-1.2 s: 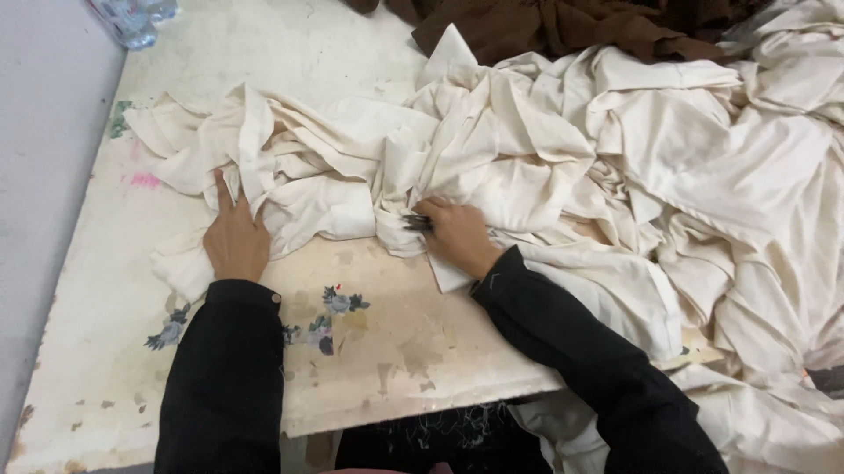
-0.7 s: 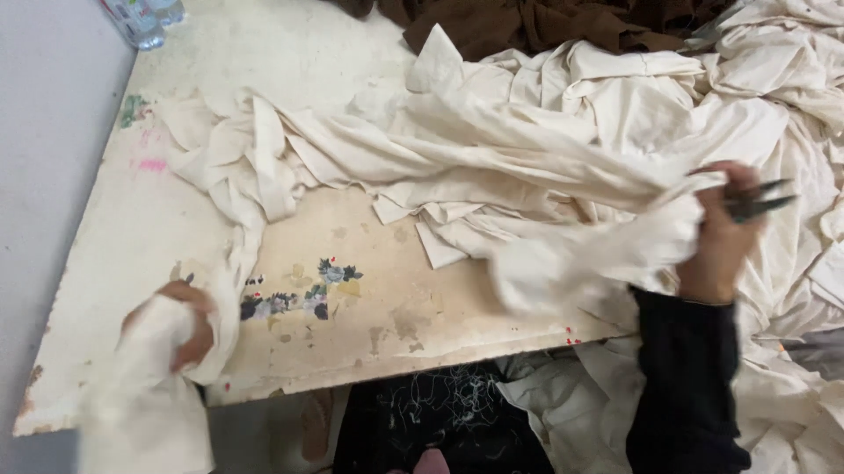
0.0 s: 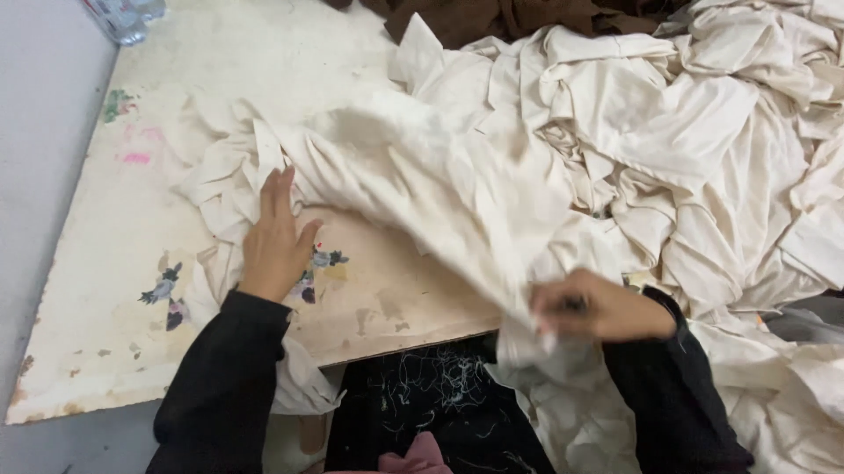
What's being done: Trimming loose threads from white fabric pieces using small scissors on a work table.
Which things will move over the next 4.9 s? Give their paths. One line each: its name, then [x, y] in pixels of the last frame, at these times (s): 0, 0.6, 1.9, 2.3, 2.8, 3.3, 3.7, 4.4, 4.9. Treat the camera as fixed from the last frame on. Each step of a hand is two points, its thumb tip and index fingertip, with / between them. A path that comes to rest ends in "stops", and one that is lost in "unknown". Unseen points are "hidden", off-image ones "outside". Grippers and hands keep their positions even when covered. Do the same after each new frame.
cream-white shirt: [389, 191] [392, 232] [408, 247] [411, 250] stops
small black thread scissors: [570, 305] [534, 215] [511, 321] [515, 332] [536, 381] [486, 356] [507, 318] [515, 317] [499, 317]
left hand: [321, 227]/[298, 171] [389, 275]/[386, 253] [440, 327]/[414, 366] [448, 333]/[448, 334] [427, 326]/[418, 348] [446, 330]/[433, 364] [436, 330]/[410, 369] [453, 332]/[429, 367] [445, 329]/[416, 367]
right hand: [535, 315]/[529, 317] [500, 226]/[493, 202] [496, 312]/[485, 321] [472, 336]/[467, 308] [502, 360]/[495, 376] [464, 324]/[468, 321] [486, 344]/[488, 308] [488, 347]/[489, 305] [486, 329]/[496, 306]

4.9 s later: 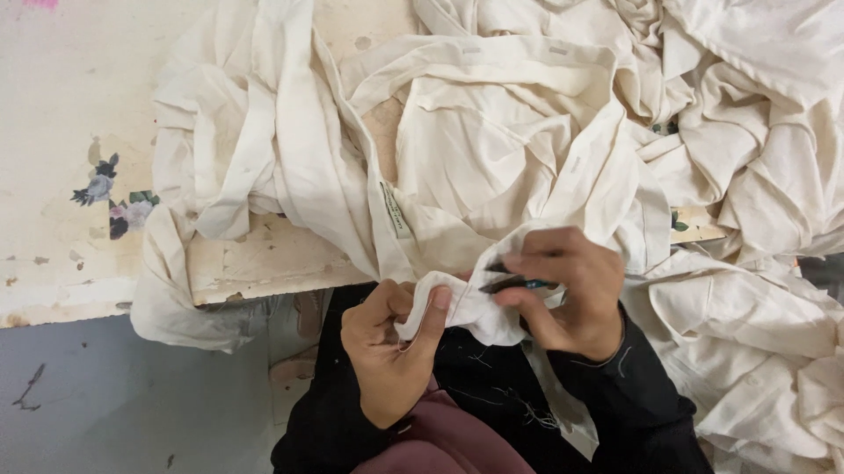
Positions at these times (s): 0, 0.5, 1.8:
small black thread scissors: [517, 279] [536, 278] [592, 289]
left hand: [444, 290]/[402, 336] [456, 293]/[426, 317] [472, 281]/[470, 267]
right hand: [498, 293]/[515, 264] [496, 291]/[507, 263] [537, 321]/[559, 263]

